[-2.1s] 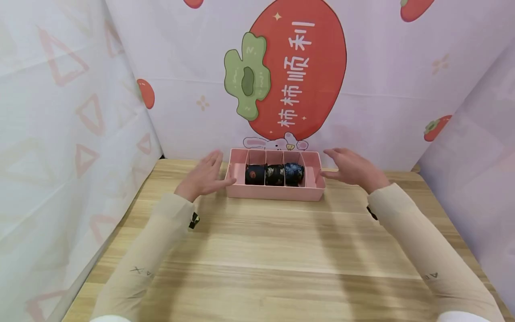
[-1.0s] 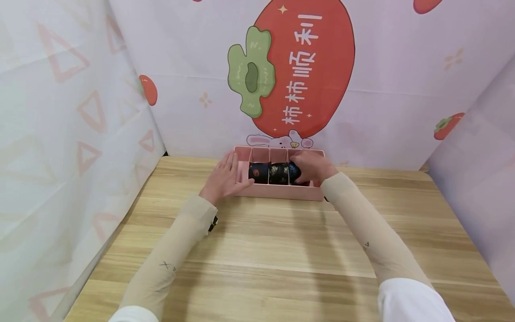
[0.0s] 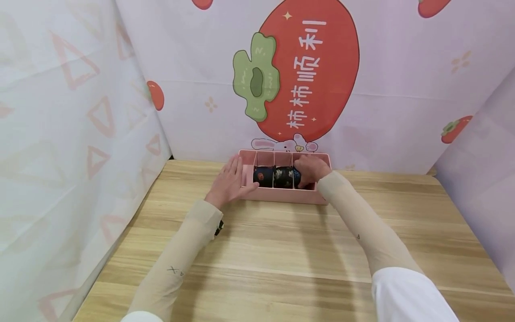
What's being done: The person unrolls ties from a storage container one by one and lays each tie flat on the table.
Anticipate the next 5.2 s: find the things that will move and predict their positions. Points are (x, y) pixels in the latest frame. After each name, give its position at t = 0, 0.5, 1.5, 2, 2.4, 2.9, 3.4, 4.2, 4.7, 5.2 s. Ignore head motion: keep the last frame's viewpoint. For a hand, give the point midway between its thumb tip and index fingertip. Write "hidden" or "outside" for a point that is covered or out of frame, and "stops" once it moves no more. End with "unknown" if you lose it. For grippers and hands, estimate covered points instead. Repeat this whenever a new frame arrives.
navy tie with blue flowers: (297, 177) (296, 177) (300, 167) (300, 166) (296, 176) (288, 200) (285, 222) (285, 228) (290, 227) (294, 227)
right hand: (298, 182) (296, 184) (299, 170) (297, 170) (297, 185) (289, 207) (287, 230) (288, 231) (296, 229) (300, 227)

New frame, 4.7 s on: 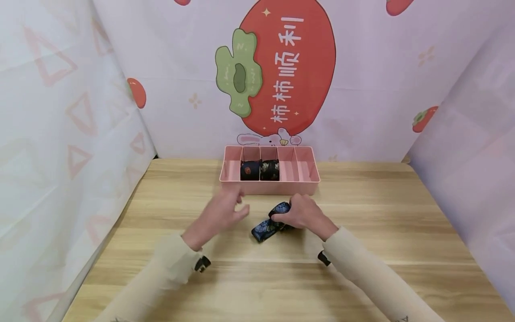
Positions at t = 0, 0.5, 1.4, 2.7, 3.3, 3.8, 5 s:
navy tie with blue flowers: (277, 217) (281, 217) (267, 211) (256, 207) (269, 208) (272, 208) (277, 208)
left hand: (248, 202) (263, 232) (236, 217) (238, 212) stops
right hand: (283, 219) (286, 217) (274, 209) (258, 203) (277, 200) (281, 197) (294, 195)

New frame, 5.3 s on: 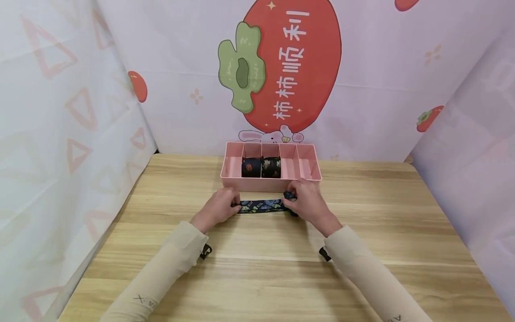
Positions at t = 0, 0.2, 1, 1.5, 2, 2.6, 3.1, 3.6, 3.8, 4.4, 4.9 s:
navy tie with blue flowers: (272, 206) (274, 206) (279, 207) (283, 207) (278, 206) (287, 206) (292, 206) (290, 206) (290, 206) stops
left hand: (239, 209) (239, 208) (232, 207) (232, 207) (232, 207) (232, 207) (232, 206) (231, 206) (229, 205) (221, 205) (221, 205)
right hand: (286, 198) (291, 198) (311, 198) (320, 197) (309, 199) (328, 199) (344, 197) (333, 198) (337, 200) (350, 197) (352, 195)

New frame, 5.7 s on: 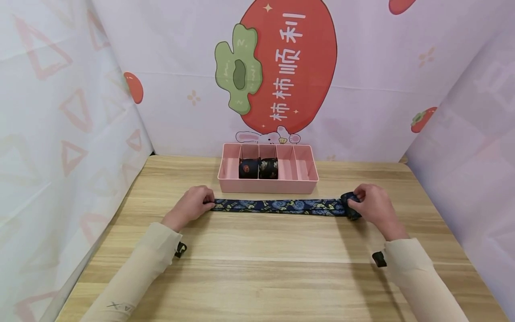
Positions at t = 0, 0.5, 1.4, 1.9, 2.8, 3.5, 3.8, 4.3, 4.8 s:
left hand: (212, 205) (209, 205) (203, 206) (201, 206) (195, 206) (195, 207) (195, 207) (190, 206) (188, 207)
right hand: (353, 200) (360, 199) (364, 200) (361, 200) (378, 203) (379, 201) (393, 199) (388, 200) (401, 196)

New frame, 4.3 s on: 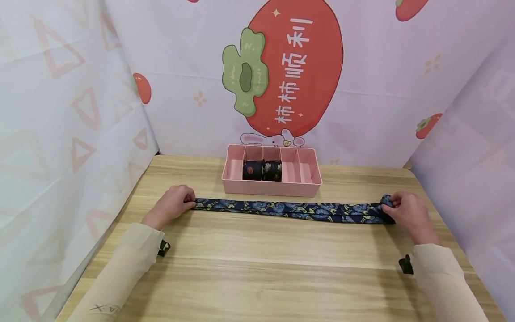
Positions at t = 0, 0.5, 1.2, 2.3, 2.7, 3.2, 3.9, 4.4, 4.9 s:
left hand: (193, 204) (190, 205) (188, 205) (191, 189) (214, 164) (239, 159) (242, 164) stops
right hand: (389, 206) (403, 204) (422, 211) (385, 187) (342, 165) (288, 159) (267, 174) stops

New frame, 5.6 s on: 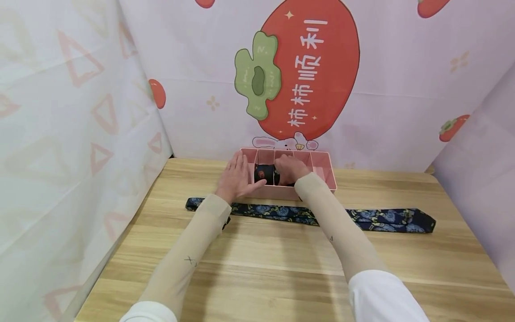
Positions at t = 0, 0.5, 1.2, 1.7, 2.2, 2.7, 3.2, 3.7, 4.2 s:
black tie with gold pattern: (278, 175) (278, 173) (278, 161) (285, 162) (287, 186) (287, 220) (284, 239) (288, 245) (288, 245)
right hand: (278, 180) (278, 179) (280, 167) (287, 165) (289, 191) (293, 228) (291, 240) (290, 242) (295, 243)

